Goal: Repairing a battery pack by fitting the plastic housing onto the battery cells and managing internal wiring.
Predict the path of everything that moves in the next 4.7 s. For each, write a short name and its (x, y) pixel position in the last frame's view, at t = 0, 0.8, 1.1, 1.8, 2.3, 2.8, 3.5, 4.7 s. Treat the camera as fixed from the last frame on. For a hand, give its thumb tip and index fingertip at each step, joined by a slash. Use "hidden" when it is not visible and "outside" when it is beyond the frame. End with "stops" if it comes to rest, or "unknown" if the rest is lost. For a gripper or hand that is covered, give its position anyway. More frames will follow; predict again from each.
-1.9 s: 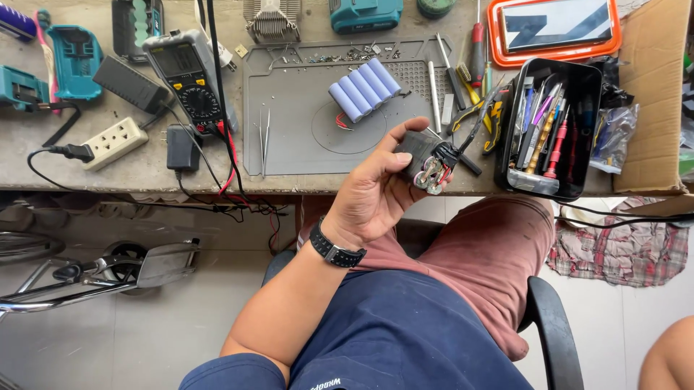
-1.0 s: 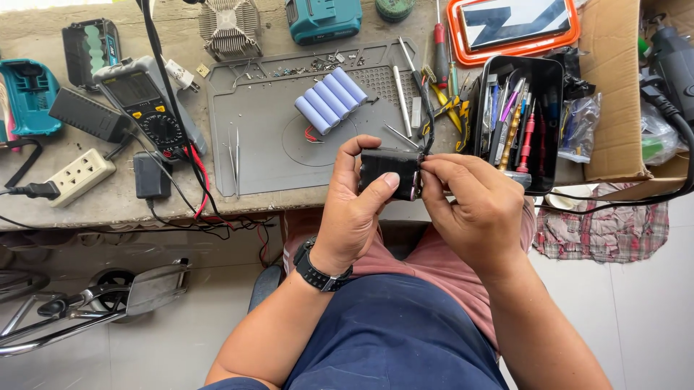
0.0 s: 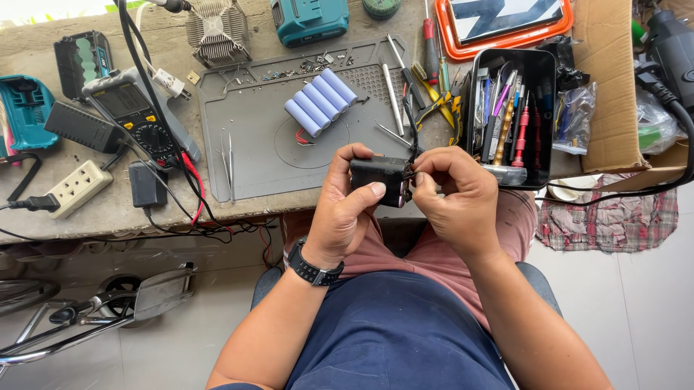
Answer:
black tape-wrapped battery pack with wire lead: (378, 180) (378, 185) (373, 185) (380, 202) (382, 192) (373, 208) (359, 200) (363, 212)
left hand: (383, 185)/(367, 156) (383, 190)/(365, 160) (365, 189)/(360, 163) (381, 182)/(372, 172) (379, 196)/(379, 145) (378, 272)/(387, 172) (376, 268)/(357, 164) (318, 217)/(385, 158)
right hand: (420, 172)/(419, 171) (420, 172)/(418, 175) (416, 172)/(413, 175) (404, 180)/(403, 184) (409, 184)/(411, 188) (391, 247)/(391, 243) (393, 242)/(394, 233) (391, 222)/(392, 210)

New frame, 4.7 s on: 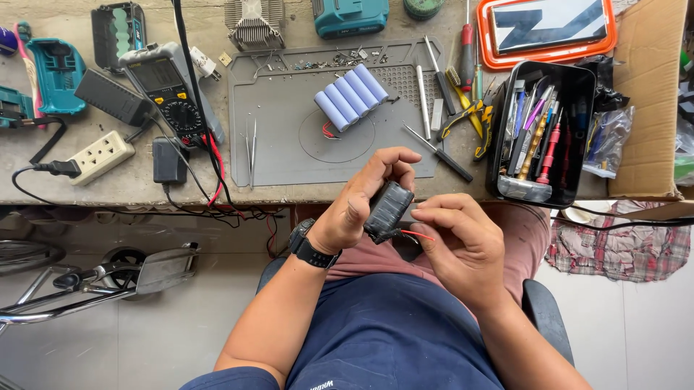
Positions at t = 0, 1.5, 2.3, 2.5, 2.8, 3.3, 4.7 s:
black tape-wrapped battery pack with wire lead: (388, 211) (388, 212) (381, 193) (385, 199) (392, 197) (399, 190) (401, 166)
left hand: (346, 210)/(414, 159) (357, 215)/(413, 161) (333, 144)/(403, 155) (347, 150)/(408, 165) (356, 154)/(413, 167) (377, 161)/(419, 163) (372, 164)/(411, 179)
right hand: (414, 224)/(417, 212) (394, 228)/(399, 224) (394, 224)/(406, 188) (400, 219)/(415, 191) (403, 217)/(421, 189) (407, 211)/(428, 169) (433, 181)/(428, 158)

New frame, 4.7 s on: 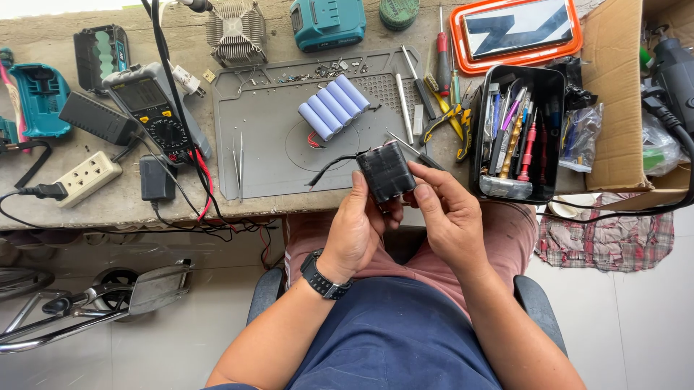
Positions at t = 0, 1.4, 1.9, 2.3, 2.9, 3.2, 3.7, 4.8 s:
black tape-wrapped battery pack with wire lead: (386, 172) (393, 188) (398, 195) (396, 193) (402, 205) (390, 201) (391, 212) (385, 208)
left hand: (358, 172)/(397, 184) (398, 212)/(381, 153) (408, 219)/(394, 158) (408, 219)/(392, 157) (418, 236)/(403, 170) (409, 233)/(391, 172) (410, 236)/(397, 173) (387, 231)/(395, 164)
right hand: (418, 185)/(412, 163) (411, 183)/(413, 182) (421, 189)/(419, 190) (424, 188)/(419, 190) (431, 196)/(433, 201) (422, 197)/(419, 193) (421, 198)/(422, 203) (411, 210)/(413, 202)

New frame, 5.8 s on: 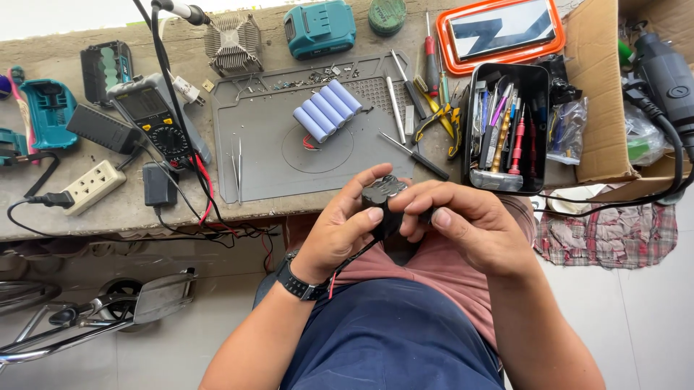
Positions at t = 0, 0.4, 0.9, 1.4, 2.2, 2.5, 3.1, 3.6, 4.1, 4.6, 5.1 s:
black tape-wrapped battery pack with wire lead: (383, 203) (390, 211) (375, 223) (386, 200) (342, 164) (339, 135) (304, 102) (316, 102) (320, 107) stops
lavender battery cell pack: (327, 110) (327, 110) (327, 110) (327, 110) (327, 110) (327, 110) (317, 119) (318, 122) (317, 126) (315, 126) (321, 134)
left hand: (379, 213)/(388, 164) (415, 236)/(405, 183) (386, 245)/(397, 200) (393, 216)/(381, 168) (339, 180)/(340, 145) (343, 152)/(342, 124) (322, 144)/(287, 110) (323, 141)/(284, 102) (323, 143)/(288, 100) (323, 142)/(289, 102) (331, 145)/(292, 110)
right hand: (435, 212)/(412, 209) (400, 214)/(412, 191) (427, 207)/(423, 203) (401, 199)/(408, 196) (358, 193)/(343, 145) (354, 163)/(328, 112) (333, 113)/(282, 85) (342, 121)/(301, 80) (341, 125)/(301, 84) (341, 124)/(298, 85) (347, 123)/(299, 91)

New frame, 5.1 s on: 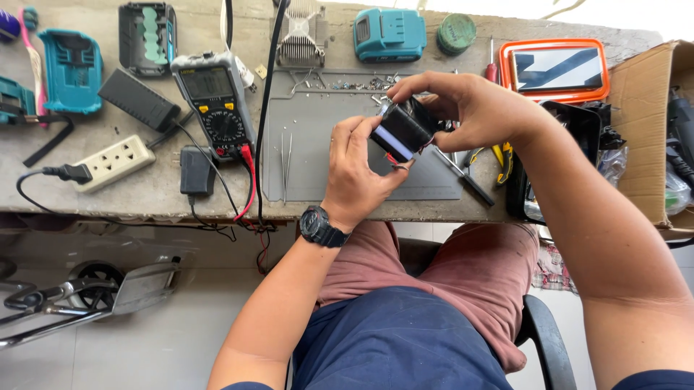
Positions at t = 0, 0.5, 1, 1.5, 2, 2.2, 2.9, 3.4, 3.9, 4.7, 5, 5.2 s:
black tape-wrapped battery pack with wire lead: (410, 124) (412, 127) (417, 130) (418, 130) (417, 132) (429, 137) (470, 163) (627, 145) (631, 171) (498, 188) (485, 212) (496, 218)
lavender battery cell pack: (390, 144) (393, 147) (397, 150) (395, 149) (385, 147) (379, 140) stops
black-handled screwdriver: (465, 178) (465, 178) (465, 178) (465, 178) (465, 178) (465, 178) (465, 178) (473, 203) (472, 169) (472, 114) stops
left hand: (404, 158)/(376, 118) (408, 161)/(379, 120) (409, 163)/(383, 123) (406, 162)/(384, 124) (402, 165)/(372, 117) (386, 169)/(348, 115) (395, 194)/(394, 179) (467, 226)/(461, 220) (515, 135)/(500, 120) (512, 209)/(491, 153) (456, 191)/(493, 180) (472, 211)/(502, 189)
right hand: (433, 140)/(394, 101) (441, 144)/(402, 103) (441, 145)/(406, 112) (442, 144)/(404, 110) (442, 151)/(407, 111) (450, 156)/(423, 108) (475, 192)/(478, 136) (633, 184)/(645, 116) (630, 211)/(654, 144) (508, 220)/(516, 201) (578, 208)/(564, 207) (591, 214)/(576, 215)

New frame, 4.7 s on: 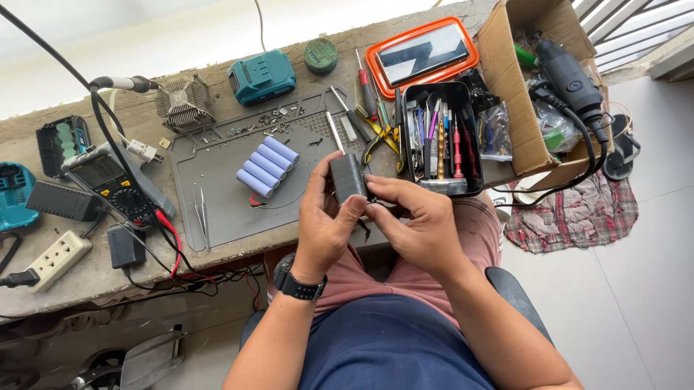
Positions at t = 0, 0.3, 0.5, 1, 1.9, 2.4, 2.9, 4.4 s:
black tape-wrapped battery pack with wire lead: (349, 181) (350, 206) (365, 207) (420, 215) (418, 187) (382, 199) (341, 202) (314, 221)
left hand: (359, 197)/(340, 152) (315, 196)/(360, 174) (341, 208)/(376, 178) (432, 247)/(429, 187) (431, 206)/(427, 158) (386, 207)/(387, 165) (369, 223)/(345, 169) (342, 230)/(319, 169)
right hand: (370, 207)/(369, 188) (426, 177)/(416, 180) (437, 179)/(426, 184) (504, 208)/(493, 191) (440, 195)/(449, 203) (448, 156)/(444, 139) (367, 202)/(342, 184) (365, 182)/(359, 178)

